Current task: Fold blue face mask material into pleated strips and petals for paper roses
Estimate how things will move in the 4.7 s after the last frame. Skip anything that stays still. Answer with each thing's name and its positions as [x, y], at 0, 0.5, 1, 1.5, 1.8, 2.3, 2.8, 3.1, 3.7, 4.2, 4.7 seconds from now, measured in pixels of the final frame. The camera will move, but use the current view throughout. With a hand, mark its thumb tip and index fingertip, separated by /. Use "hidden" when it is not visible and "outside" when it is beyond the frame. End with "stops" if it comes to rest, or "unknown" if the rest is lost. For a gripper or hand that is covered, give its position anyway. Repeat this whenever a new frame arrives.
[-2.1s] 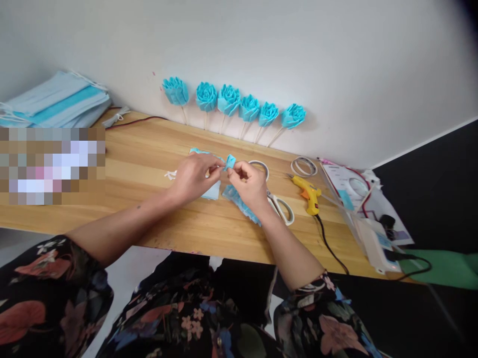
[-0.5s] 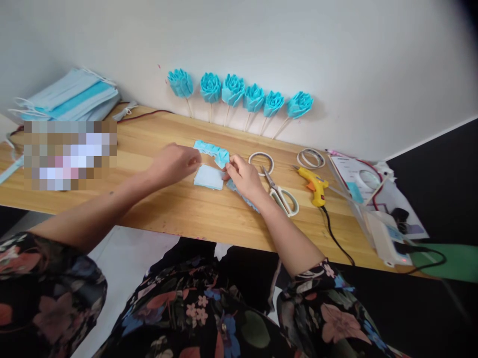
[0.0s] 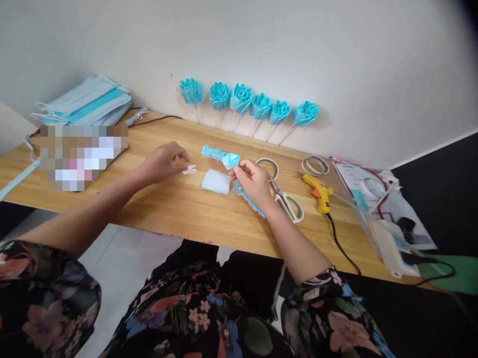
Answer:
folded blue mask petal: [231, 161] [234, 161] [256, 153] [258, 152] [254, 158] [249, 166] [250, 166] [251, 166] [252, 160] [259, 150] [260, 150]
pleated blue mask strip: [214, 153] [214, 153] [214, 153] [223, 156] [228, 152] [236, 155] [237, 157] [238, 158] [241, 153] [252, 147] [253, 149]
left hand: [191, 167]/[188, 164] [227, 165]/[222, 170] [224, 144]/[222, 146] [229, 155]/[224, 156] [232, 151]/[231, 150] [239, 154]/[245, 152] [243, 158]/[249, 155] [249, 157]/[253, 156] [250, 154]/[253, 148] [256, 147]/[257, 138] [253, 152]/[261, 139]
right hand: [233, 167]/[235, 173] [242, 161]/[236, 164] [267, 147]/[262, 153] [269, 148]/[267, 151] [262, 152]/[261, 156] [254, 158]/[253, 161] [254, 157]/[254, 162] [255, 157]/[254, 161] [261, 150]/[254, 152] [248, 157]/[245, 151] [250, 159]/[248, 155]

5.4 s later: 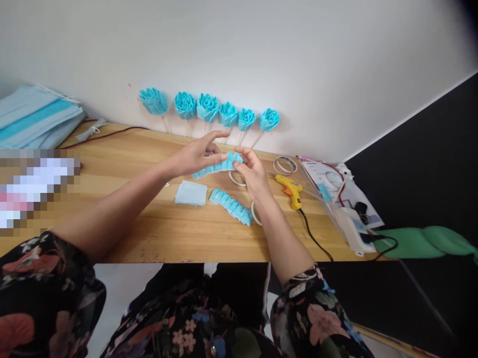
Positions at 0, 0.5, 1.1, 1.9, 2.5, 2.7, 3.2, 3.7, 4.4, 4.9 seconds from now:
pleated blue mask strip: [217, 165] [228, 152] [219, 148] [222, 150] [220, 149] [222, 149] [220, 150] [215, 143] [216, 148] [216, 150]
left hand: [226, 160]/[230, 137] [213, 141]/[221, 133] [234, 167]/[231, 163] [231, 167]/[225, 169] [227, 162]/[222, 165] [228, 162]/[222, 167] [230, 169]/[223, 170] [225, 158]/[217, 165] [229, 163]/[222, 166] [227, 166]/[221, 169]
right hand: [231, 162]/[233, 151] [245, 156]/[248, 144] [237, 158]/[239, 143] [236, 157]/[236, 143] [238, 154]/[235, 145] [235, 157]/[235, 145] [234, 156]/[234, 146] [247, 150]/[239, 144] [235, 156]/[235, 146] [236, 154]/[234, 144]

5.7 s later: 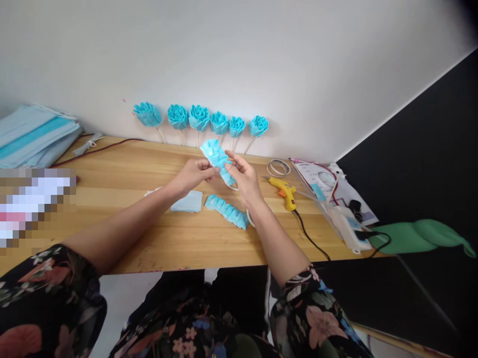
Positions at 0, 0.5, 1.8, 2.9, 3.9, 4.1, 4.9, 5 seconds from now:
pleated blue mask strip: [217, 160] [224, 167] [223, 176] [220, 174] stops
left hand: [221, 170]/[216, 174] [221, 166]/[212, 175] [220, 167]/[213, 172] [219, 164]/[216, 169] stops
right hand: [225, 164]/[225, 152] [225, 163]/[225, 152] [225, 163]/[223, 163] [224, 165]/[223, 166] stops

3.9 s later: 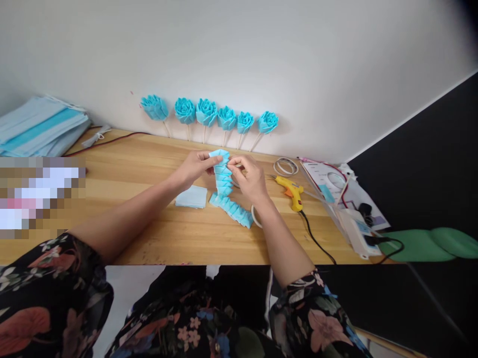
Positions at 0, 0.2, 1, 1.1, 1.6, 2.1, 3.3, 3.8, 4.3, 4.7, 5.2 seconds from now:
right hand: [230, 165]/[228, 167] [230, 165]/[228, 165] [230, 164]/[228, 164] [230, 164]/[228, 165] [230, 164]/[226, 160] [230, 163]/[226, 162] [231, 165]/[234, 155] [232, 161]/[232, 149] unknown

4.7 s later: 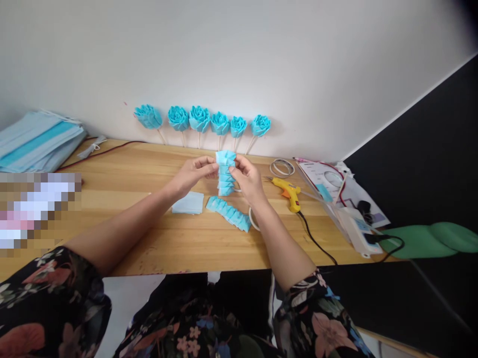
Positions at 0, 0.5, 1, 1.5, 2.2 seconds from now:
pleated blue mask strip: [226, 173] [224, 178] [224, 180] [214, 160] [194, 167]
left hand: [220, 165]/[217, 171] [221, 168]/[213, 172] [222, 173]/[216, 176] [206, 152]/[200, 159] [169, 164]/[168, 159]
right hand: [228, 166]/[226, 158] [230, 163]/[225, 157] [226, 168]/[224, 154] [235, 159]/[225, 154] [214, 171]/[209, 160]

